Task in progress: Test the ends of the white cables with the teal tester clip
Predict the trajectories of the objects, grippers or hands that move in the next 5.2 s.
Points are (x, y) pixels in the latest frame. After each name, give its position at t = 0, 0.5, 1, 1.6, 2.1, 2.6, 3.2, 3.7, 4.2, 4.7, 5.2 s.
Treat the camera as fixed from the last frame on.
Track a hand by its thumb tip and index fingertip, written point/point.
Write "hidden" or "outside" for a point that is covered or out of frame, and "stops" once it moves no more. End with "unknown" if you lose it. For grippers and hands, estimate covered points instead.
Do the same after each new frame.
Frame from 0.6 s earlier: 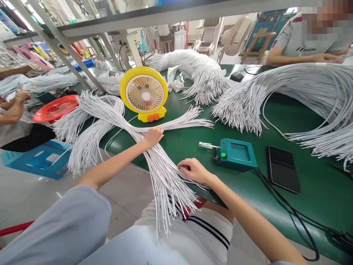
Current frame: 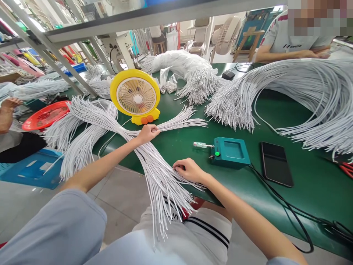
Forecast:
white cable: (156, 131) (181, 170) (183, 149) (184, 153) stops
left hand: (159, 131)/(158, 133) (181, 171)/(178, 176) (191, 144)/(190, 147) (191, 149)/(188, 152) (192, 149)/(189, 151) (192, 153)/(189, 152) (191, 148)/(188, 150) (190, 146)/(189, 148) (191, 148)/(189, 154) stops
right hand: (179, 168)/(173, 170) (179, 169)/(177, 172) (192, 146)/(193, 141) (191, 147)/(189, 141) (191, 146)/(190, 145) (190, 145)/(191, 148) (194, 146)/(193, 148) (191, 146)/(192, 151) (190, 148)/(189, 141) (190, 146)/(191, 146) (190, 145)/(193, 142)

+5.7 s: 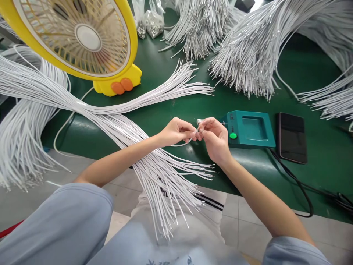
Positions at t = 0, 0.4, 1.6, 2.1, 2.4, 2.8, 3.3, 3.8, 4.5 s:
white cable: (190, 140) (190, 140) (183, 131) (188, 133) stops
left hand: (200, 137)/(198, 138) (201, 136)/(196, 138) (191, 121)/(196, 115) (194, 126)/(197, 120) (198, 127)/(198, 117) (197, 126)/(199, 111) (198, 131)/(199, 113) (197, 128)/(199, 115) (197, 129)/(195, 119)
right hand: (200, 130)/(203, 125) (198, 129)/(197, 132) (206, 125)/(203, 127) (209, 126)/(212, 126) (208, 124)/(208, 121) (198, 117)/(198, 111) (197, 121)/(201, 115) (198, 121)/(201, 115) (198, 122)/(198, 115)

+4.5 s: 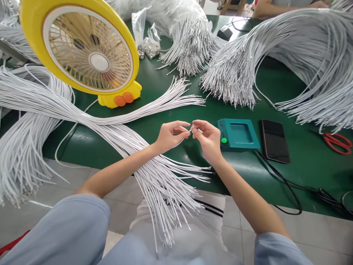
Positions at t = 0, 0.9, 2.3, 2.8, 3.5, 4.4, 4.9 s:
white cable: (184, 138) (184, 136) (185, 141) (183, 141) (185, 140) (200, 181) (139, 114)
left hand: (193, 135)/(190, 127) (187, 136)/(194, 134) (191, 138)/(192, 129) (189, 137)/(190, 130) (195, 142)/(192, 142) (208, 181)/(203, 177) (139, 115)/(143, 117)
right hand: (193, 129)/(192, 123) (190, 133)/(194, 129) (202, 133)/(205, 134) (211, 122)/(207, 123) (192, 139)/(184, 140) (183, 151)/(177, 152) (180, 163)/(173, 165)

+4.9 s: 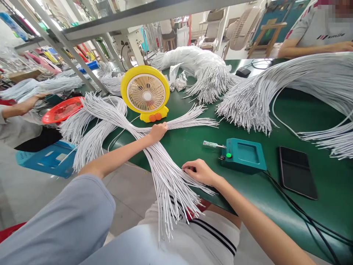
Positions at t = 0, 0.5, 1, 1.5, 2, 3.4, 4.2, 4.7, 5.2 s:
white cable: hidden (165, 127) (193, 162) (194, 153) (194, 153) (195, 155) (195, 155) (195, 155) (193, 154)
left hand: (163, 129)/(165, 131) (167, 127)/(167, 128) (189, 162)/(186, 169) (201, 147)/(202, 148) (202, 150)/(199, 150) (201, 153)/(200, 153) (202, 152)/(200, 152) (201, 154)/(199, 155) (200, 152)/(197, 152)
right hand: (188, 170)/(182, 171) (188, 170)/(182, 170) (188, 170)/(185, 172) (205, 147)/(204, 143) (201, 148)/(203, 143) (201, 147)/(201, 150) (201, 146)/(201, 150) (200, 147)/(201, 151) (200, 150)/(202, 143)

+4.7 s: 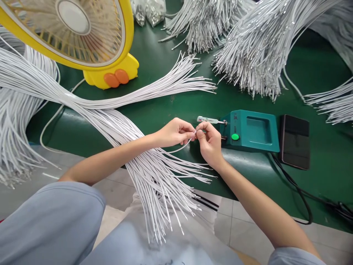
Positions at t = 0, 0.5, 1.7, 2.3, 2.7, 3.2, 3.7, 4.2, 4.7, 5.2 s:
white cable: (189, 141) (186, 139) (187, 139) (188, 140) (188, 144) (184, 125) (185, 133) stops
left hand: (197, 138)/(194, 139) (196, 135)/(192, 135) (198, 135)/(194, 134) (202, 135)/(194, 137) (203, 139)/(194, 142) (188, 123)/(190, 127) (194, 126)/(196, 118) (195, 127)/(197, 121) (191, 125)/(196, 117) (191, 129)/(195, 122)
right hand: (197, 128)/(197, 133) (197, 131)/(199, 122) (197, 128)/(201, 118) (205, 128)/(194, 130) (199, 132)/(196, 135) (197, 135)/(201, 141) (211, 127)/(213, 123) (197, 124)/(195, 126) (211, 123)/(210, 120) (209, 126)/(211, 127)

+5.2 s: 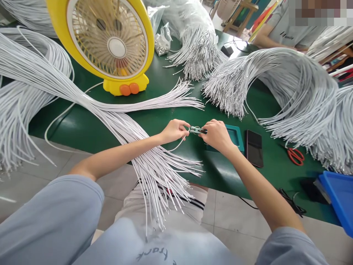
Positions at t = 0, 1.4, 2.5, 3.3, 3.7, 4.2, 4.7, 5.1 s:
white cable: (183, 138) (193, 137) (146, 105) hidden hidden hidden hidden hidden
white cable: hidden hidden hidden (164, 104) (200, 154) (189, 142) stops
left hand: (188, 134)/(191, 129) (204, 139)/(201, 140) (151, 105)/(148, 108) (172, 105)/(165, 109) (213, 156)/(203, 162) (200, 139)/(194, 140) (198, 143)/(191, 141) (198, 143)/(191, 141)
right hand: (200, 133)/(201, 134) (199, 139)/(193, 141) (180, 157)/(174, 159) (181, 157)/(174, 159) (186, 147)/(184, 148) (196, 134)/(197, 129) (196, 135)/(195, 131) (195, 135)/(197, 135)

